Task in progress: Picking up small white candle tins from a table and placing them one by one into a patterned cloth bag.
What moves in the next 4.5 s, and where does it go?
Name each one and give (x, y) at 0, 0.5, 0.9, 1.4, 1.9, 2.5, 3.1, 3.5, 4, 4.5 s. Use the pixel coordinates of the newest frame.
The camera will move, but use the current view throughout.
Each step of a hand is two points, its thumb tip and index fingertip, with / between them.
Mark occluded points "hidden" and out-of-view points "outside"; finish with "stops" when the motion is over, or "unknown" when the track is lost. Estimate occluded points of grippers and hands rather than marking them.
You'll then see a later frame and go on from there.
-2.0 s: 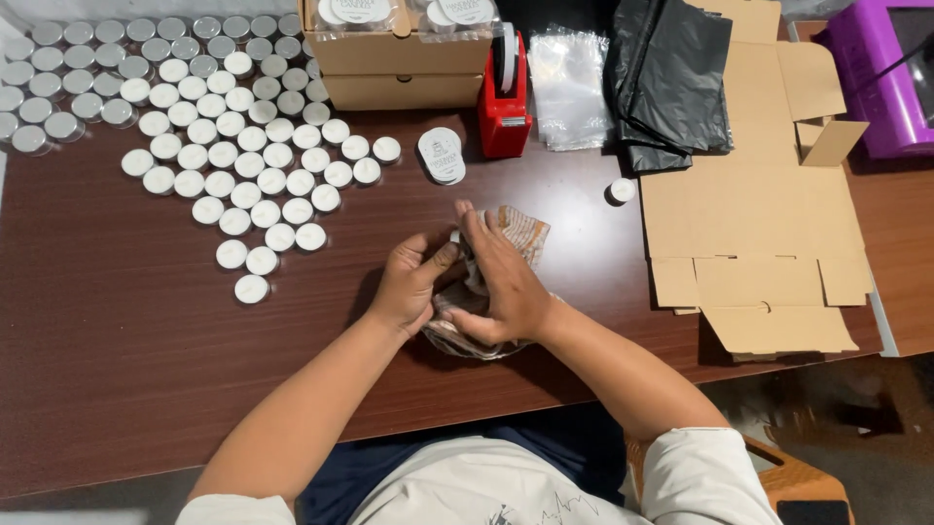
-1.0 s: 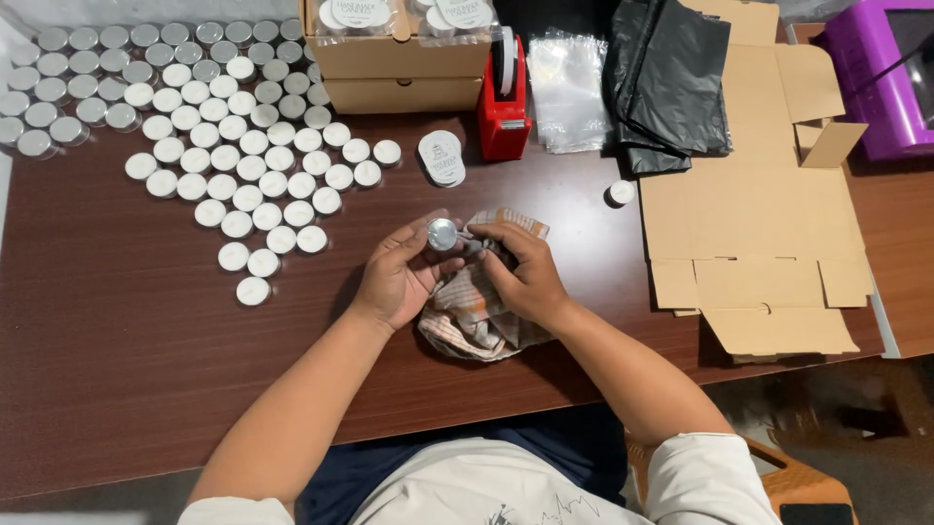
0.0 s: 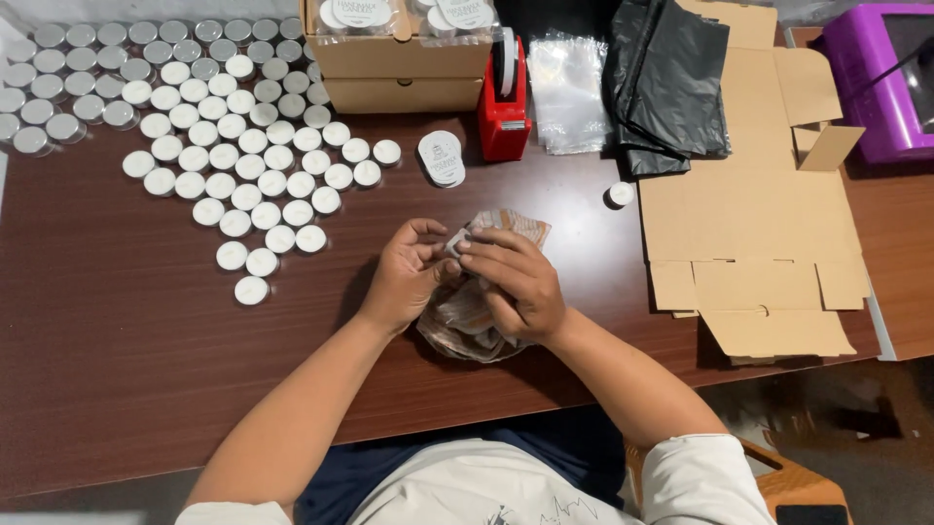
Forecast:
tealight candle in silver tin: (452, 251) (459, 255) (451, 254) (457, 254) (458, 249) (446, 237) (445, 235) (445, 241) (440, 235) (451, 239)
left hand: (463, 260)/(446, 232) (464, 258)/(444, 236) (462, 259)/(439, 236) (464, 258)/(441, 238) (466, 255)/(446, 230) (453, 243)/(450, 216) (453, 247)/(441, 221) (457, 245)/(449, 232) (441, 231)/(440, 229) (447, 238)/(447, 228)
right hand: (483, 273)/(457, 259) (489, 264)/(467, 242) (487, 279)/(461, 259) (486, 266)/(462, 248) (484, 256)/(462, 236) (456, 283)/(459, 220) (452, 289)/(462, 219) (449, 300)/(460, 230) (438, 302)/(460, 221) (486, 251)/(500, 204)

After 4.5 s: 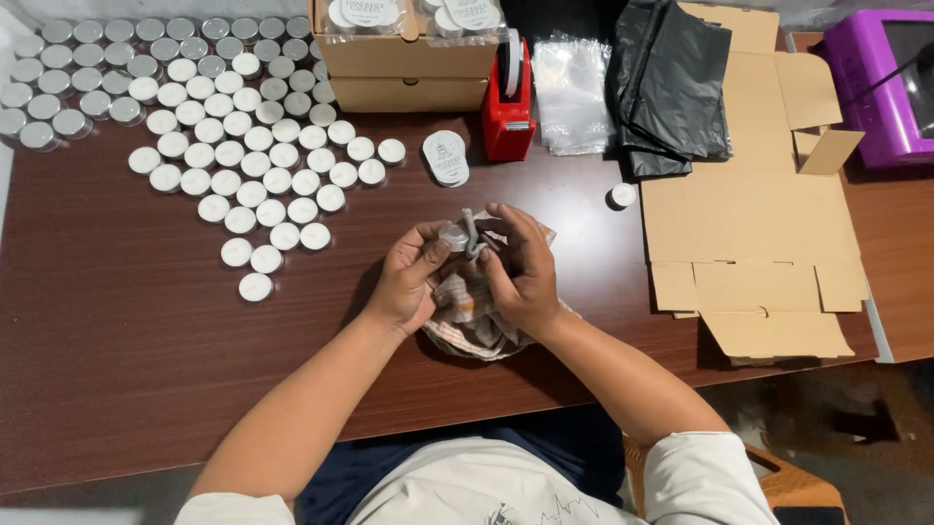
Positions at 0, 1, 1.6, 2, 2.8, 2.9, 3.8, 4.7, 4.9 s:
tealight candle in silver tin: (454, 238) (462, 244) (467, 245) (458, 244) (461, 253) (458, 247) (466, 249) (469, 254) (460, 249)
left hand: (451, 237)/(450, 226) (466, 256)/(461, 222) (467, 254)/(464, 228) (458, 243)/(463, 225) (462, 243)/(471, 237) (453, 239)/(464, 234) (465, 246)/(474, 236) (471, 259)/(472, 238) (460, 249)/(465, 231)
right hand: (489, 249)/(503, 203) (480, 257)/(465, 250) (478, 260)/(466, 257) (479, 249)/(469, 246) (474, 256)/(463, 257) (470, 266)/(459, 272) (481, 252)/(470, 248) stops

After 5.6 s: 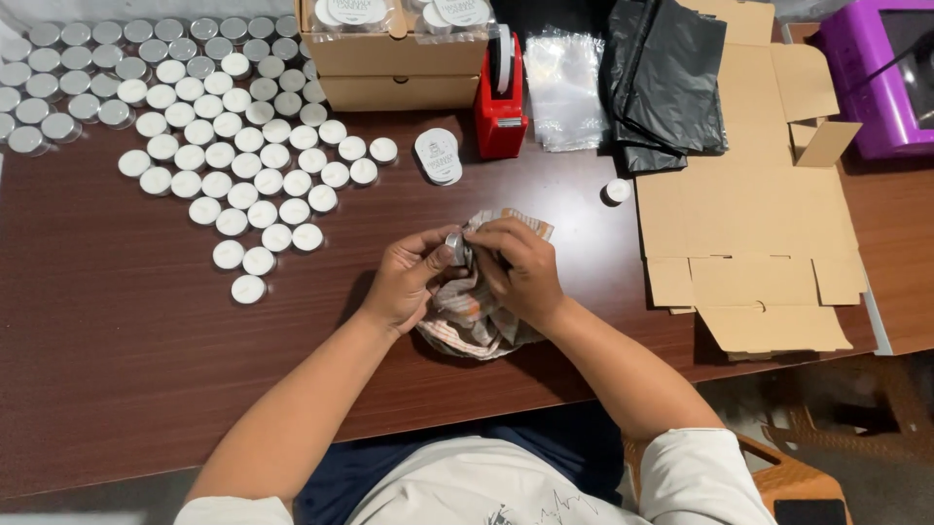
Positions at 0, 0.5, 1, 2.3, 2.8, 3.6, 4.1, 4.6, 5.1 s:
left hand: (453, 246)/(458, 227) (454, 242)/(463, 229) (455, 243)/(464, 235) (464, 253)/(455, 224) (462, 252)/(452, 224) (469, 255)/(460, 225) stops
right hand: (475, 240)/(467, 235) (463, 262)/(456, 264) (477, 241)/(467, 241) (475, 244)/(466, 236) (466, 262)/(460, 255) (478, 243)/(468, 235) (469, 258)/(463, 251) (471, 255)/(461, 250) (482, 237)/(473, 215)

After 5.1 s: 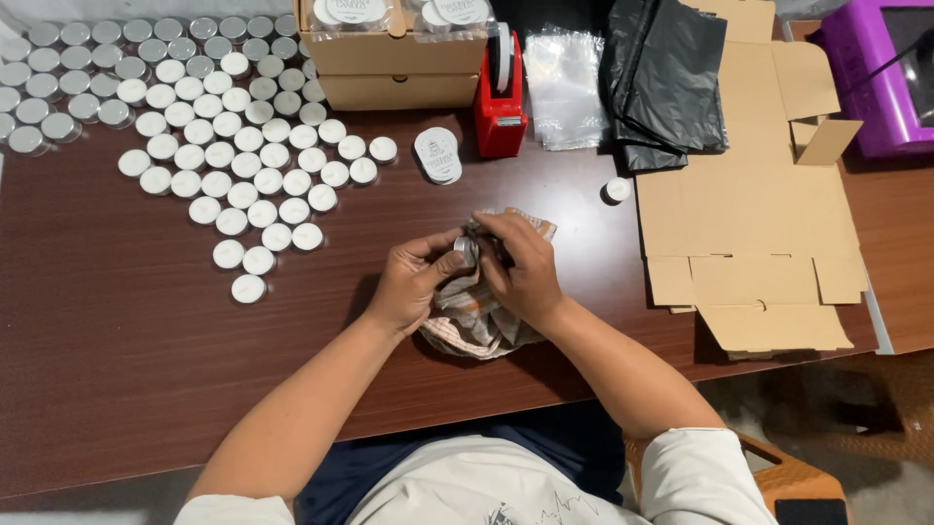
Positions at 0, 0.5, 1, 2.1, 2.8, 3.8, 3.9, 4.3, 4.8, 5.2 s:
left hand: (470, 254)/(468, 228) (454, 241)/(458, 218) (467, 250)/(474, 237) (467, 250)/(469, 233) (476, 260)/(477, 241) (471, 263)/(460, 224) (468, 263)/(458, 226) (475, 272)/(460, 226) (471, 266)/(460, 225) (466, 259)/(459, 225)
right hand: (482, 237)/(473, 215) (467, 255)/(459, 250) (471, 254)/(469, 237) (474, 244)/(468, 233) (477, 249)/(467, 235) (478, 255)/(472, 240) (475, 256)/(468, 241) (475, 244)/(469, 232) (470, 260)/(466, 250) (471, 254)/(469, 236)

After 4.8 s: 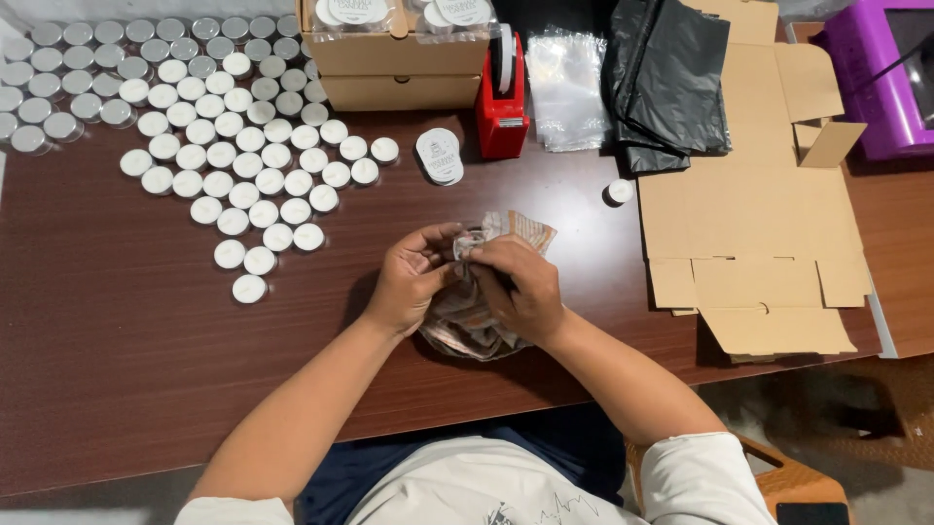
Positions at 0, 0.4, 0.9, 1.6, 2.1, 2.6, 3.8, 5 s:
left hand: (472, 268)/(461, 227) (467, 261)/(460, 227) (476, 265)/(475, 237) (464, 257)/(469, 241) (461, 255)/(469, 240) (460, 248)/(466, 233) (464, 250)/(472, 238) (451, 247)/(460, 246)
right hand: (471, 262)/(467, 252) (472, 256)/(470, 237) (478, 244)/(475, 229) (468, 262)/(464, 255) (478, 243)/(472, 234) (465, 264)/(460, 258) stops

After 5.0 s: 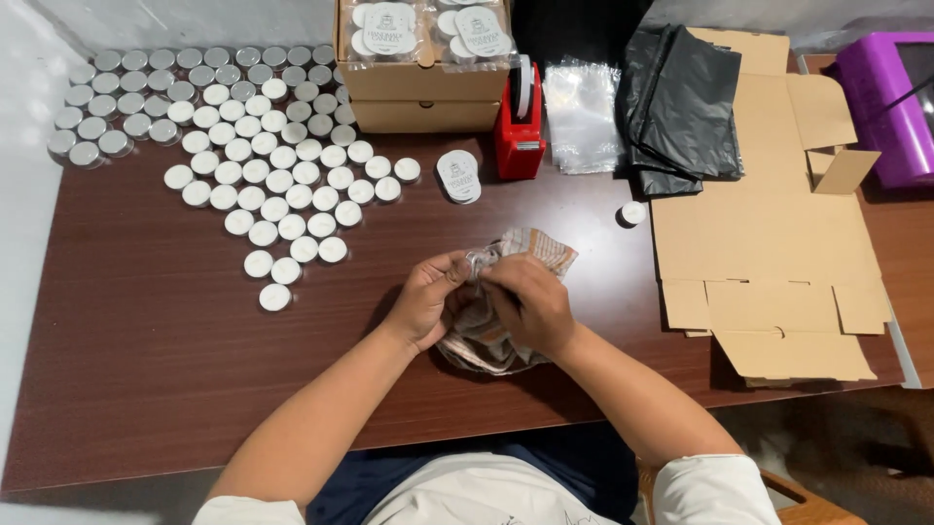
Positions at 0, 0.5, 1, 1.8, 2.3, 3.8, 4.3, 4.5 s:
right hand: (483, 278)/(478, 273) (482, 280)/(478, 276) (495, 261)/(489, 256) (482, 282)/(479, 281) (484, 274)/(479, 271) (494, 259)/(488, 254) (484, 276)/(481, 273) (481, 279)/(476, 275)

